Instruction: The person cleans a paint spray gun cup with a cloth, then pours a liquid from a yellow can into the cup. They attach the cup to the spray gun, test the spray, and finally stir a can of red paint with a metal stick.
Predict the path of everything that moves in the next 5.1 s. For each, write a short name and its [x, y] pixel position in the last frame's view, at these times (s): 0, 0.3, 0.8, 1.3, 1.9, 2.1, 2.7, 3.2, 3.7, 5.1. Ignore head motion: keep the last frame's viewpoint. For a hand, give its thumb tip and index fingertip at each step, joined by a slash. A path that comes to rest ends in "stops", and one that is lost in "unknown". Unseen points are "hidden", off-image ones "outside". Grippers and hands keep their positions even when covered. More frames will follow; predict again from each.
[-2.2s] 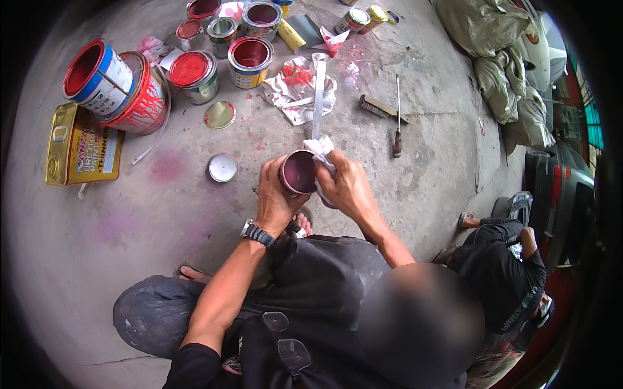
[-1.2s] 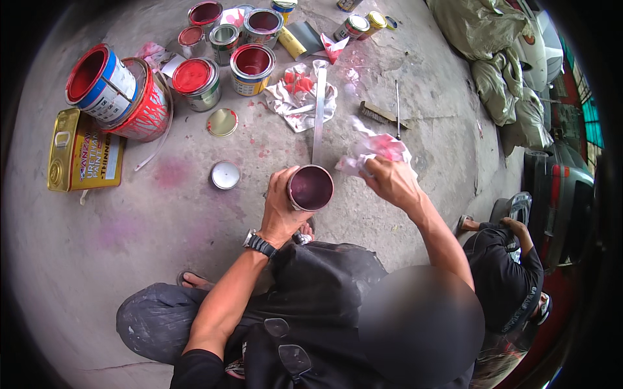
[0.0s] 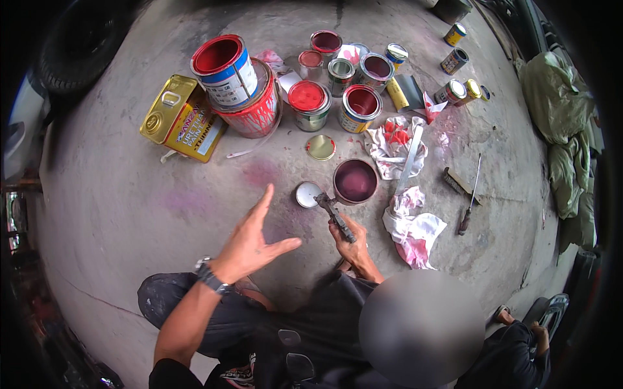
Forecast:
metal paint spray gun with cup: [347, 191] [341, 203] [333, 210] [336, 216] [371, 200] [471, 217] [536, 225] [534, 228] [502, 230] [460, 238]
left hand: [295, 245]/[266, 183] [209, 224]/[194, 177] [208, 208]/[202, 182] [207, 210]/[202, 183] [199, 211]/[196, 182] [203, 208]/[201, 178] [208, 202]/[207, 171] [207, 203]/[206, 172] [201, 204]/[199, 181] [202, 203]/[201, 184]
right hand: [329, 229]/[333, 215] [328, 238]/[333, 224] [324, 243]/[328, 229] [325, 247]/[329, 232] [350, 233]/[353, 225] [439, 224]/[430, 226] [525, 218]/[512, 226] [516, 221]/[505, 227] [473, 223]/[472, 230] [436, 228]/[452, 231]

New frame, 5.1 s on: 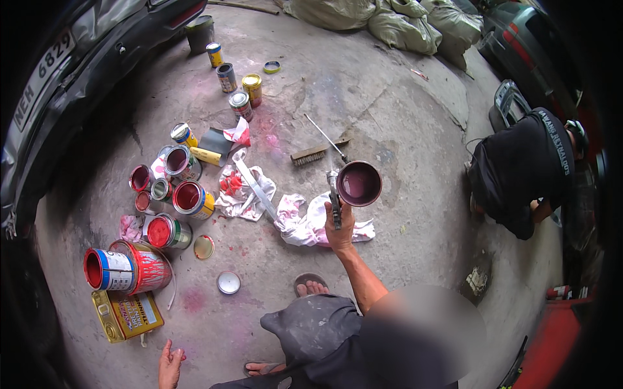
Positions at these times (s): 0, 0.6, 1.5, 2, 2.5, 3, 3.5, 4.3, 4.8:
metal paint spray gun with cup: [350, 189] [345, 183] [312, 196] [304, 104] [306, 164] [353, 161] [346, 204] [367, 195] [318, 214]
left hand: [180, 351]/[171, 339] [178, 348]/[169, 337] [179, 348]/[167, 336] [179, 341]/[168, 331] [182, 342]/[169, 329] [183, 348]/[172, 332] [203, 348]/[189, 330] [205, 341]/[189, 323] [270, 285]/[265, 269]
right hand: [325, 205]/[339, 193] [320, 207]/[330, 195] [306, 225]/[305, 226] [309, 112]/[296, 125] [306, 186]/[304, 202] [330, 200]/[341, 186] [315, 227]/[328, 212] [333, 219]/[344, 211] [300, 250]/[309, 228]

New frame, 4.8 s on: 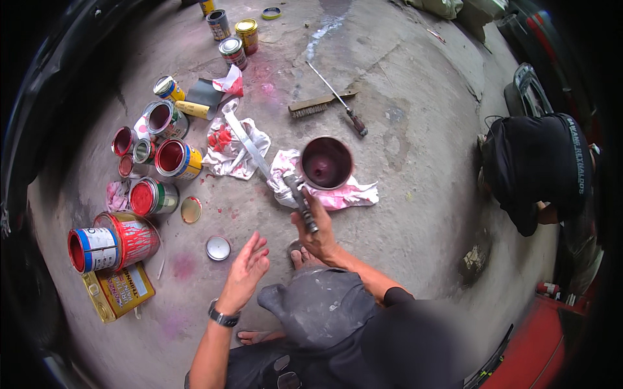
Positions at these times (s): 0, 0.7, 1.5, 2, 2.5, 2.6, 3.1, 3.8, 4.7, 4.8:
metal paint spray gun with cup: [317, 175] [250, 223] [235, 217] [241, 217] [243, 220] [242, 221] [269, 206] [282, 210] [293, 213] [296, 210]
white cloth with pink stains: [329, 193] [317, 183] [336, 182] [324, 190] [326, 193] [327, 193] [351, 207] [301, 210] [299, 215] [303, 211]
left hand: [260, 256]/[256, 236] [261, 227]/[265, 226] [228, 237]/[247, 238] [237, 236]/[253, 241] [241, 238]/[254, 240] [239, 238]/[253, 241] [267, 228]/[262, 236] [282, 228]/[273, 231] [295, 232]/[279, 235] [296, 231]/[280, 234]
right hand: [295, 215]/[306, 190] [334, 169]/[343, 165] [362, 161]/[358, 168] [355, 168]/[343, 174] [356, 207]/[363, 186] [365, 200]/[364, 180] [376, 192]/[387, 178] [319, 230]/[334, 162] [326, 215]/[319, 205] [326, 213]/[320, 204]

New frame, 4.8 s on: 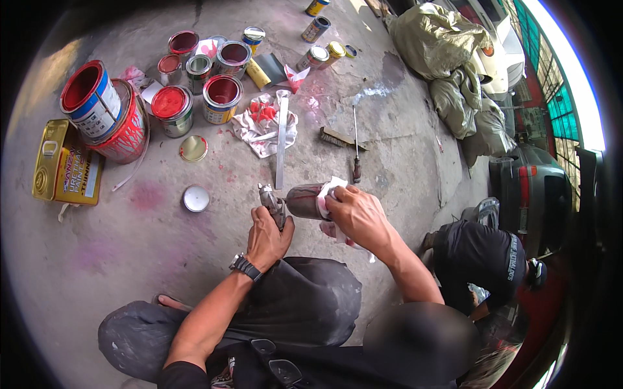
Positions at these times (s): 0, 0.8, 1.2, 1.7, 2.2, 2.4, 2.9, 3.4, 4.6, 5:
metal paint spray gun with cup: [296, 203] [301, 222] [296, 216] [300, 220] [297, 222] [303, 230] [299, 234] [295, 225] [280, 218] [257, 199]
white cloth with pink stains: [332, 201] [310, 201] [313, 239] [312, 241] [308, 243] [302, 212] hidden hidden [314, 223] [313, 213]
left hand: [288, 220]/[268, 215] [293, 236]/[272, 222] [288, 229]/[270, 218] [289, 231]/[271, 219] [287, 233]/[271, 223] [293, 243]/[275, 227] [292, 246]/[273, 228] [288, 237]/[269, 220] [272, 228]/[252, 216] [251, 216]/[234, 208]
right hand: [337, 214]/[335, 206] [329, 235]/[313, 230] [328, 234]/[317, 213] [337, 232]/[330, 219] [334, 241]/[320, 238] [336, 251]/[324, 248] [316, 263]/[303, 244] [306, 247]/[298, 227] [303, 231]/[289, 222] [329, 220]/[321, 201]

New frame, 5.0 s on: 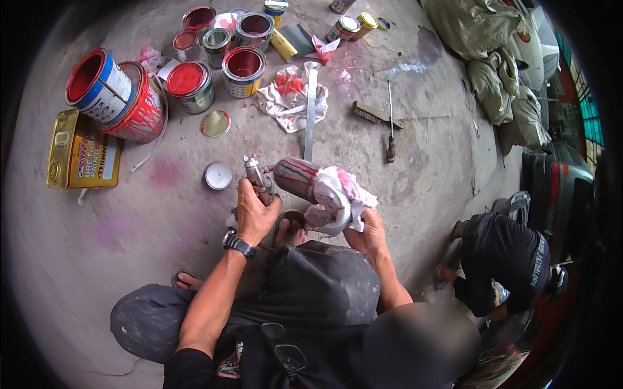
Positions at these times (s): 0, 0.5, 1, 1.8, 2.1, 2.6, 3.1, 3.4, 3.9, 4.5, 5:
metal paint spray gun with cup: [282, 178] [244, 162] [252, 156] [256, 158] [179, 120] [107, 202] [113, 217] [141, 214] [171, 230] [174, 194] [192, 220]
white cloth with pink stains: [340, 199] [390, 169] [367, 178] [349, 155] stops
left hand: [275, 196]/[257, 188] [243, 179]/[238, 169] [251, 179]/[246, 173] [245, 181]/[239, 185] [211, 233]/[193, 207] [263, 282]/[250, 265] [250, 283]/[232, 262] [245, 286]/[228, 264] [246, 287]/[229, 262] [230, 292]/[208, 262] [141, 265]/[128, 237]
right hand: [357, 205]/[350, 184] [422, 180]/[410, 158] [409, 181]/[397, 159] [245, 214]/[239, 187] [190, 177]/[183, 170] [115, 219]/[145, 228] [134, 249]/[157, 241] [171, 254]/[179, 235] [198, 259]/[186, 238] [208, 231]/[200, 208] [227, 249]/[219, 227]

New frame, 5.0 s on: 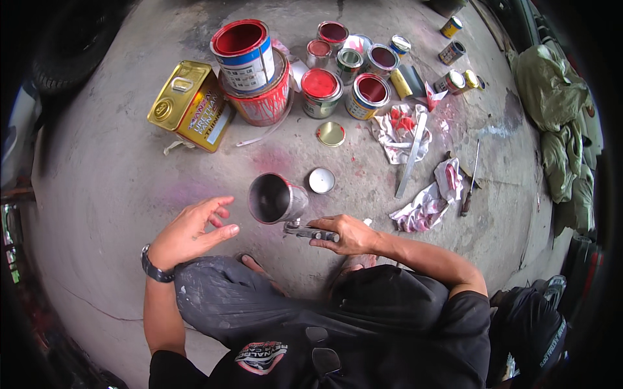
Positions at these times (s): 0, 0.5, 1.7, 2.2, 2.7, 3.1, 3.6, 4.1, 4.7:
metal paint spray gun with cup: [289, 209] [282, 203] [354, 159] [295, 170] [332, 152] [371, 131] [352, 190] [324, 182] [311, 193]
yellow rectangular thinner can: [192, 107] [192, 107] [192, 107] [192, 107] [192, 107] [192, 107] [194, 105] [184, 151] [251, 203]
left hand: [236, 229]/[227, 199] [234, 232]/[229, 204] [229, 227]/[235, 200] [225, 222]/[230, 198] [224, 227]/[228, 206] [231, 233]/[220, 196] [193, 122]/[159, 114] [171, 173]/[149, 148] [213, 240]/[208, 165]
right hand: [314, 246]/[311, 225] [308, 237]/[305, 219] [350, 191]/[358, 199] [305, 213]/[309, 209] [327, 199]/[322, 195] [363, 181]/[355, 188] [346, 228]/[351, 201] [331, 226]/[334, 205] [321, 228]/[320, 203]

